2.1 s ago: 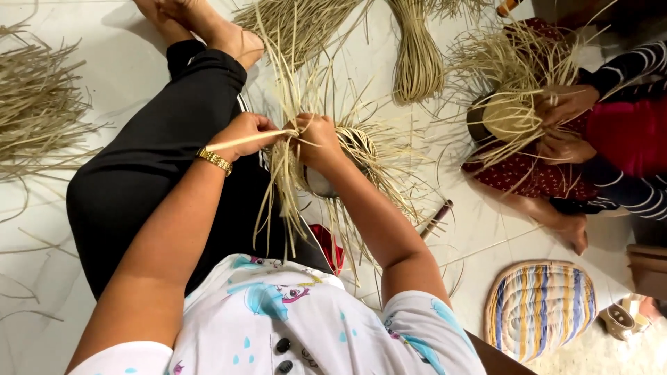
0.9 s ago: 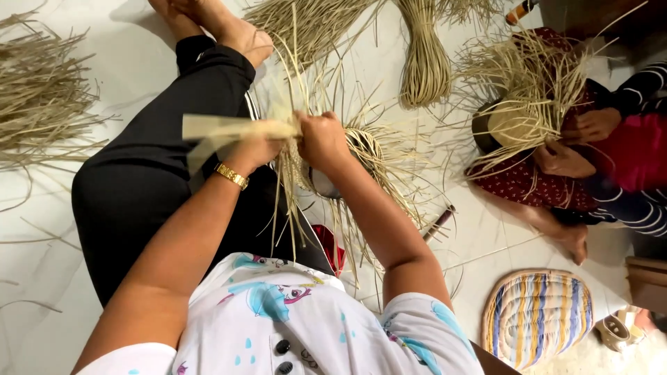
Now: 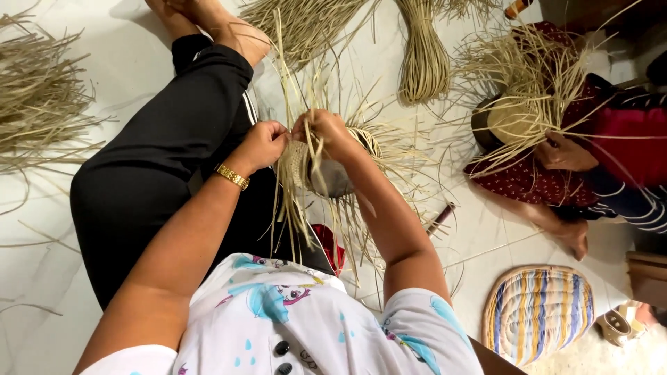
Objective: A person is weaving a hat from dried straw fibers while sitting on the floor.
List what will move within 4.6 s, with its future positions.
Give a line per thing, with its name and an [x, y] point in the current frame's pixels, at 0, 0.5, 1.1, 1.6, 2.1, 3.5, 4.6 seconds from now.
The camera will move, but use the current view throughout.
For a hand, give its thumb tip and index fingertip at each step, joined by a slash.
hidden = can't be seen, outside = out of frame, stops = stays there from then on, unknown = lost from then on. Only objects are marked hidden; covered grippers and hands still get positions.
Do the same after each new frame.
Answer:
left hand: [287, 138]/[289, 140] [291, 139]/[287, 140] [296, 137]/[292, 140] stops
right hand: [306, 119]/[296, 128] [302, 133]/[300, 135] [296, 130]/[300, 128] [306, 137]/[307, 141] [302, 141]/[310, 135] [300, 149]/[313, 140] [306, 150]/[306, 144]

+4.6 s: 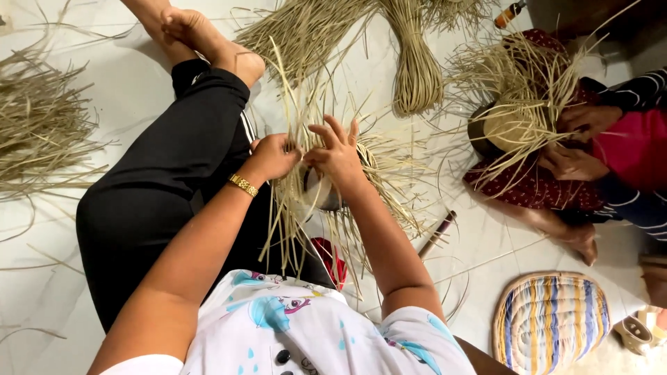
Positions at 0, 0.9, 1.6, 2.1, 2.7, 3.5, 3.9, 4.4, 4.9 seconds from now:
left hand: [300, 152]/[295, 153] [305, 150]/[297, 155] [305, 154]/[292, 162] [314, 159]/[289, 161] [308, 161]/[292, 161] [312, 156]/[297, 157] stops
right hand: [306, 162]/[306, 156] [309, 160]/[314, 158] [312, 147]/[314, 142] [307, 165]/[320, 159] [308, 142]/[311, 139] [320, 163]/[317, 159] [314, 156]/[313, 151] [370, 59]/[376, 40] [316, 148]/[317, 150]

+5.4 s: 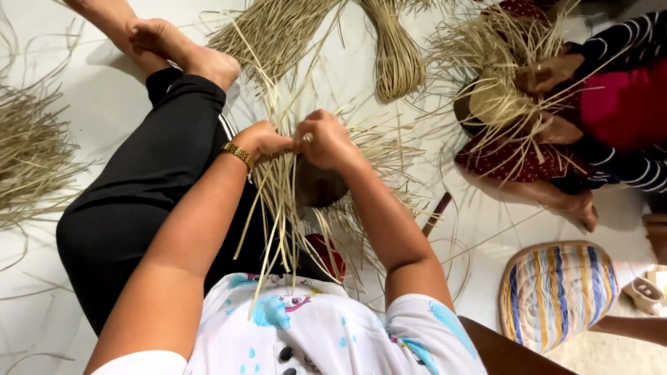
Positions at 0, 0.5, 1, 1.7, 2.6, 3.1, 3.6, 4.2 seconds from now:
left hand: [300, 154]/[277, 148] [285, 150]/[281, 153] [304, 155]/[284, 154] [295, 163]/[274, 157] [274, 157]/[267, 163] [268, 162]/[268, 159] [270, 161]/[268, 157] [273, 157]/[276, 160]
right hand: [299, 144]/[298, 146] [269, 167]/[275, 148] [338, 195]/[350, 172] [338, 193]/[355, 181] [297, 151]/[299, 143] [268, 128]/[259, 122] [270, 154]/[267, 153] [280, 169]/[268, 160]

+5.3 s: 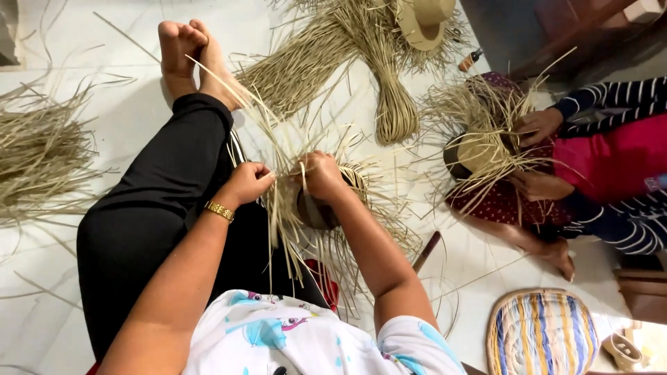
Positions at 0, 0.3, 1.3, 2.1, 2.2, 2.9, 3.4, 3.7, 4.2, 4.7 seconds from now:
left hand: [273, 179]/[272, 179] [276, 175]/[272, 180] [280, 176]/[280, 175] [281, 173]/[279, 172] [281, 174]/[278, 174] [293, 176]/[290, 179] [288, 175]/[286, 176] [291, 179]/[291, 176] stops

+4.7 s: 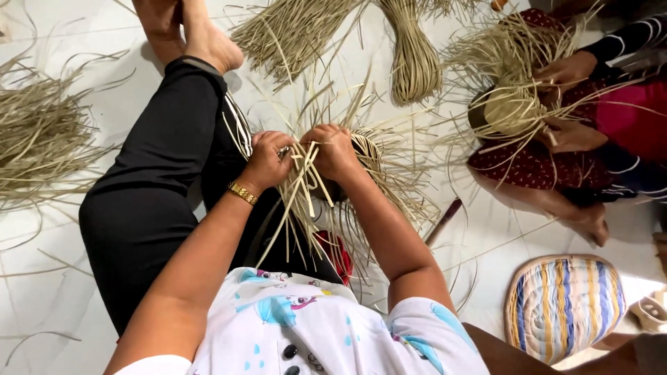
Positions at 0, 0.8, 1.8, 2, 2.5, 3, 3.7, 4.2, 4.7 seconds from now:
left hand: [297, 155]/[298, 147] [295, 145]/[291, 142] [295, 152]/[295, 147] [300, 146]/[297, 152] [303, 146]/[297, 149] [293, 137]/[287, 137] [306, 147]/[299, 151] [305, 143]/[303, 144] [309, 144]/[300, 143]
right hand: [305, 149]/[303, 145] [309, 131]/[308, 123] [304, 155]/[312, 153] [304, 142]/[309, 141] [305, 148]/[310, 141] [301, 137]/[306, 128] [316, 135]/[314, 132] [313, 147]/[314, 140] [312, 151]/[318, 152]

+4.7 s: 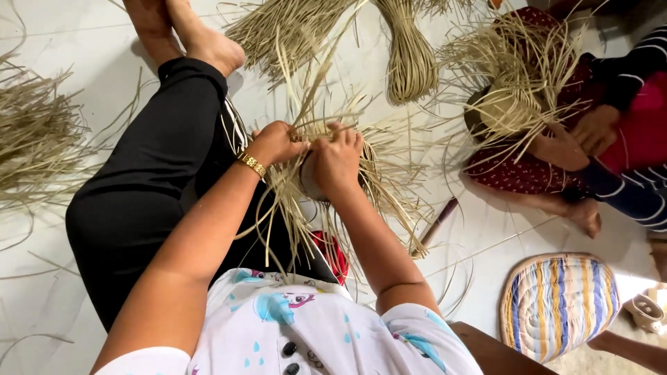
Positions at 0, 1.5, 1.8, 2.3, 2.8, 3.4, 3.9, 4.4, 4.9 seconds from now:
left hand: [305, 144]/[297, 142] [312, 151]/[295, 150] [311, 150]/[295, 150] [313, 150]/[297, 152] [312, 150]/[298, 153] [311, 151]/[299, 149] [314, 150]/[299, 148] [318, 156]/[292, 144] [319, 150]/[292, 144]
right hand: [309, 151]/[315, 151] [312, 159]/[318, 150] [313, 162]/[318, 147] [310, 161]/[313, 154] [347, 93]/[347, 87] [333, 141]/[328, 137] [332, 103]/[338, 98] [311, 142]/[316, 142] [313, 147]/[312, 144]

